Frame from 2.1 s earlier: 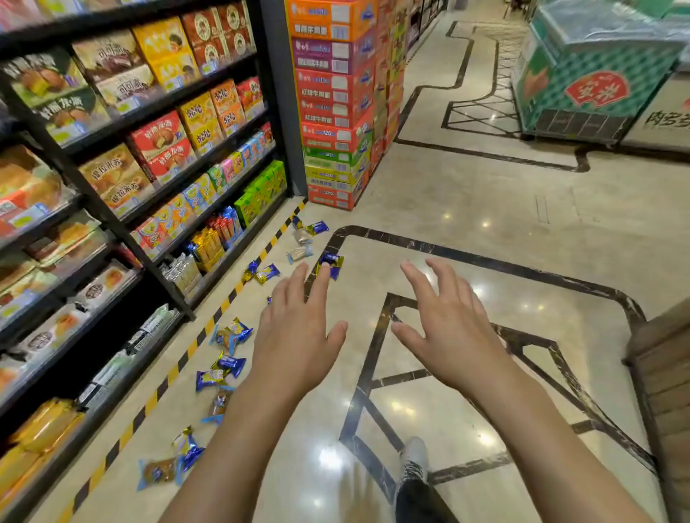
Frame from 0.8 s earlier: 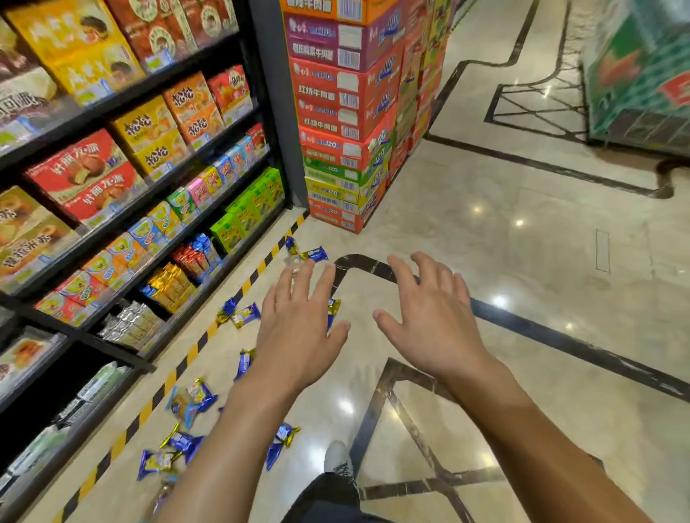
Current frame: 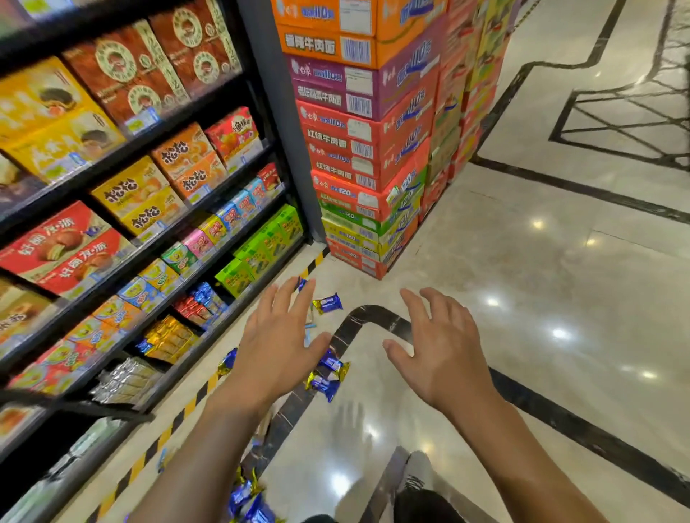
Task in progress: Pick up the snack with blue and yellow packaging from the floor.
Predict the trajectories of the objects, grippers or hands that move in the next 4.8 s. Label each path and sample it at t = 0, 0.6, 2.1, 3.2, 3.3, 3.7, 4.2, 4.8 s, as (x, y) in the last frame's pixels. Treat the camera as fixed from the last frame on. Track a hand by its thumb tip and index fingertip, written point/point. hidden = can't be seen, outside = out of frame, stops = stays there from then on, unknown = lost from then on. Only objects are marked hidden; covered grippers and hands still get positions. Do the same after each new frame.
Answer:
blue and yellow snack packet: (321, 385) (321, 385) (321, 385) (321, 385) (321, 385) (319, 383) (312, 377) (261, 352)
blue and yellow snack packet: (333, 363) (333, 363) (333, 363) (333, 363) (333, 363) (330, 367) (323, 362) (282, 326)
left hand: (329, 329)/(308, 274) (330, 288)/(304, 252) (261, 292)/(241, 292) (315, 366)/(299, 364) (320, 370)/(302, 367) (327, 374)/(306, 376) (318, 374)/(301, 369) (267, 350)/(248, 344)
right hand: (388, 335)/(407, 290) (367, 259)/(369, 222) (281, 282)/(274, 270) (328, 360)/(322, 346) (329, 365)/(323, 350) (328, 374)/(320, 354) (322, 366)/(311, 351) (282, 330)/(268, 314)

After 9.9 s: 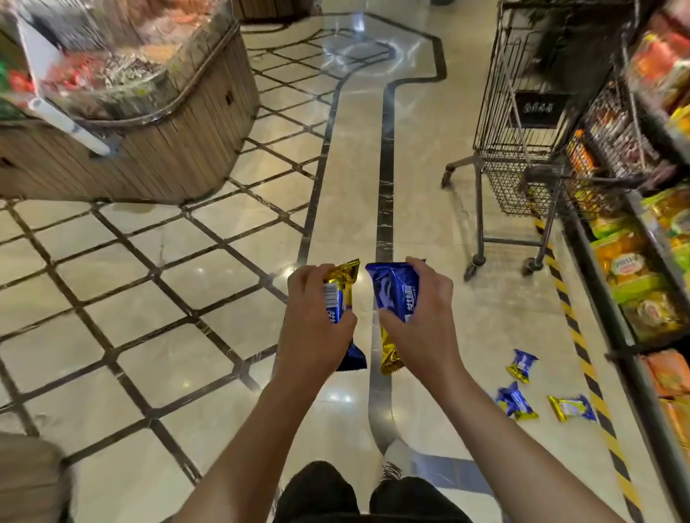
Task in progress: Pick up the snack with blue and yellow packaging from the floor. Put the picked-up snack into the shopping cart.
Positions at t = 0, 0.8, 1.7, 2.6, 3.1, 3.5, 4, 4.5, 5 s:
blue and yellow snack packet: (340, 311) (364, 182) (423, 109) (477, 84) (510, 86) (526, 104) (519, 142) (495, 175) (491, 182)
blue and yellow snack packet: (396, 306) (409, 153) (461, 78) (512, 55) (546, 65) (564, 92) (546, 134) (515, 169) (510, 176)
left hand: (348, 312)/(333, 266) (365, 145)/(357, 113) (438, 62)/(435, 38) (490, 36)/(499, 19) (531, 39)/(544, 25) (551, 61)/(566, 50) (545, 107)/(561, 100) (521, 147)/(536, 144) (514, 156)/(528, 152)
right hand: (385, 308)/(408, 258) (398, 144)/(421, 109) (454, 65)/(476, 41) (507, 43)/(531, 29) (543, 49)/(571, 41) (564, 74)/(591, 72) (552, 116)/(576, 121) (522, 154)/(541, 160) (517, 160)/(535, 169)

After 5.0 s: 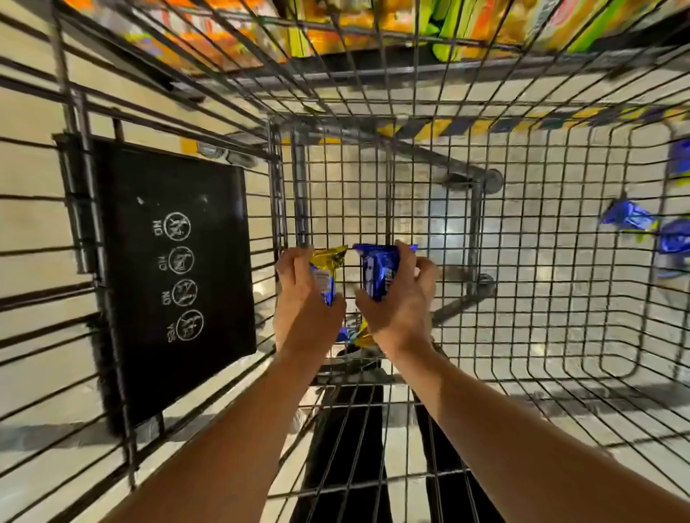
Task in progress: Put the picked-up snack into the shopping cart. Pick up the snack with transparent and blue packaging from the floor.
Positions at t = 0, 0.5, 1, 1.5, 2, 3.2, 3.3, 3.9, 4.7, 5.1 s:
left hand: (338, 295)/(313, 247) (327, 312)/(307, 264) unknown
right hand: (359, 289)/(398, 242) (394, 305)/(425, 250) unknown

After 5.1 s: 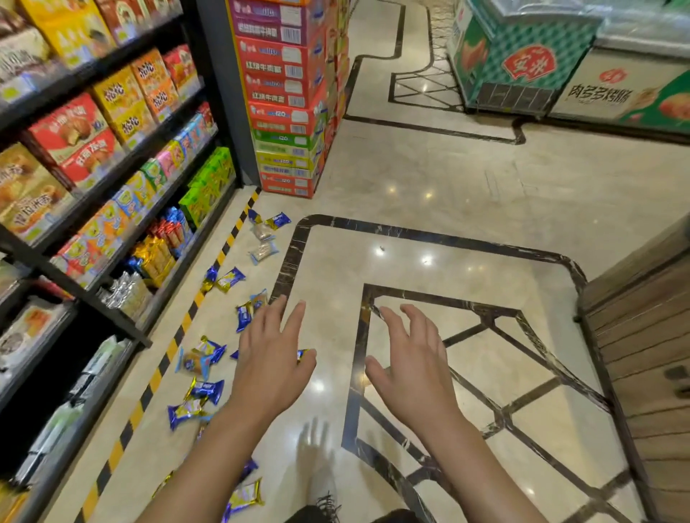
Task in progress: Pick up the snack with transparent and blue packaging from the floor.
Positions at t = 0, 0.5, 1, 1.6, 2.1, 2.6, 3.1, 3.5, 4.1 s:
left hand: (311, 346)/(296, 298) (321, 248)/(305, 214) (338, 171)/(320, 146) (302, 128)/(287, 110) (289, 109)/(273, 96) (283, 95)/(265, 82) (261, 104)/(243, 97) (258, 131)/(245, 127) (262, 197)/(252, 192)
right hand: (371, 357)/(385, 309) (360, 246)/(367, 218) (359, 166)/(357, 145) (326, 124)/(324, 107) (311, 95)/(307, 82) (299, 86)/(292, 74) (279, 96)/(273, 89) (271, 134)/(267, 128) (273, 189)/(266, 184)

